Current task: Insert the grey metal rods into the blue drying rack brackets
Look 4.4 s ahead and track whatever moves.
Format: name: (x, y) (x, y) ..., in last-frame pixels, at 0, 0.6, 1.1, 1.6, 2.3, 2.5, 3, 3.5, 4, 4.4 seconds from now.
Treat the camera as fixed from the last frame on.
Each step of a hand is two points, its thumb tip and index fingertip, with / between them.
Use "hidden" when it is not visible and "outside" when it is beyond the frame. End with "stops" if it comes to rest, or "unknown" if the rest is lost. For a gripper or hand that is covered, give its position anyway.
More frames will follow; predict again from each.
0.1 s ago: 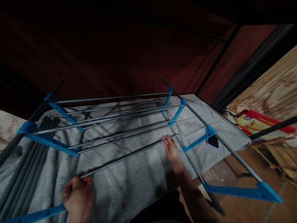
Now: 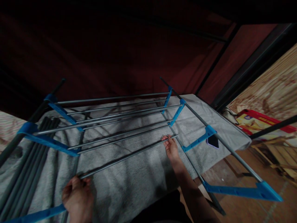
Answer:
right hand: (168, 137)/(170, 138) (175, 135)/(178, 133) (175, 136)/(178, 136) (174, 137)/(177, 136) (172, 138)/(176, 137) (172, 139)/(176, 136) (172, 138)/(177, 135) (172, 139)/(176, 136) (172, 141)/(176, 135) (172, 138)/(175, 135)

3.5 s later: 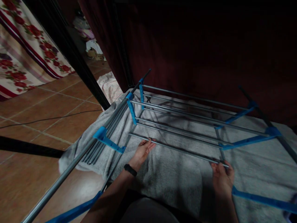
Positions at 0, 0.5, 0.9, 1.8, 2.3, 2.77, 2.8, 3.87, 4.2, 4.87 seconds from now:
grey metal rod: (173, 147) (173, 148) (172, 146) (172, 145) (174, 146) (176, 147) (176, 147) (176, 148) (177, 149) (183, 150)
left hand: (152, 140)/(149, 141) (151, 142)/(150, 140) (151, 141)/(150, 140) (155, 139)/(155, 140) (158, 141)/(158, 140) (161, 143)/(160, 142) (162, 143)/(160, 142) (137, 137)/(136, 135) (138, 139)/(138, 138) (136, 138)/(134, 136)
right hand: (219, 164)/(226, 163) (218, 165)/(226, 163) (220, 163)/(225, 162) (223, 161)/(222, 162) (223, 162)/(222, 163) (200, 157)/(200, 155) (199, 156)/(199, 154) (197, 155)/(198, 156) (195, 156)/(197, 157) (197, 159)/(199, 159)

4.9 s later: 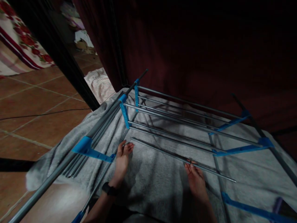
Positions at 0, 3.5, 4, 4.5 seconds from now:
right hand: (192, 167)/(194, 167) (242, 168)/(237, 165) (254, 174)/(250, 170) (242, 173)/(241, 174)

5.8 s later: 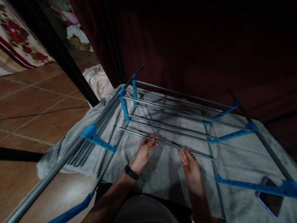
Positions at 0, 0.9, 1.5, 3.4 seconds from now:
grey metal rod: (165, 142) (163, 143) (163, 144) (175, 146)
left hand: (155, 139)/(152, 138) (160, 142)/(158, 144) (159, 146)/(161, 145) (138, 139)/(141, 137)
right hand: (185, 154)/(187, 152) (181, 151)/(181, 153) (184, 151)/(183, 154) (197, 154)/(197, 153)

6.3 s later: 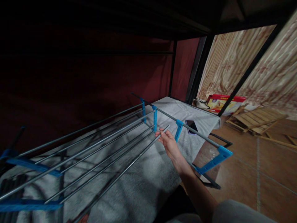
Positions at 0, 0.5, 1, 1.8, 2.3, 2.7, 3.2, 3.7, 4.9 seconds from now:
grey metal rod: (136, 159) (136, 160) (120, 172) (103, 180) (97, 177) (89, 168) (100, 147) (118, 160) (125, 171)
right hand: (161, 132)/(161, 131) (159, 132)/(160, 133) (153, 139)/(155, 140) (154, 145)/(155, 146) (150, 149)/(151, 149) (141, 160)/(141, 162) (143, 157)/(143, 156) (145, 152)/(145, 152) (155, 140)/(157, 140)

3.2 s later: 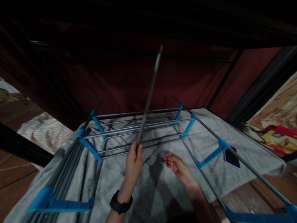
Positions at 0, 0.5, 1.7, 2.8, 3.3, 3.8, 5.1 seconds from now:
grey metal rod: (142, 131) (148, 148) (149, 161) (150, 165) (149, 164) (151, 163) (146, 163)
left hand: (142, 145)/(142, 140) (146, 152)/(149, 147) (142, 165)/(146, 160) (139, 171)/(141, 171) (136, 170)/(138, 170) (131, 171)/(133, 170) (109, 178)/(110, 173)
right hand: (168, 157)/(168, 157) (172, 153)/(170, 154) (184, 148)/(186, 149) (183, 156)/(184, 156) unknown

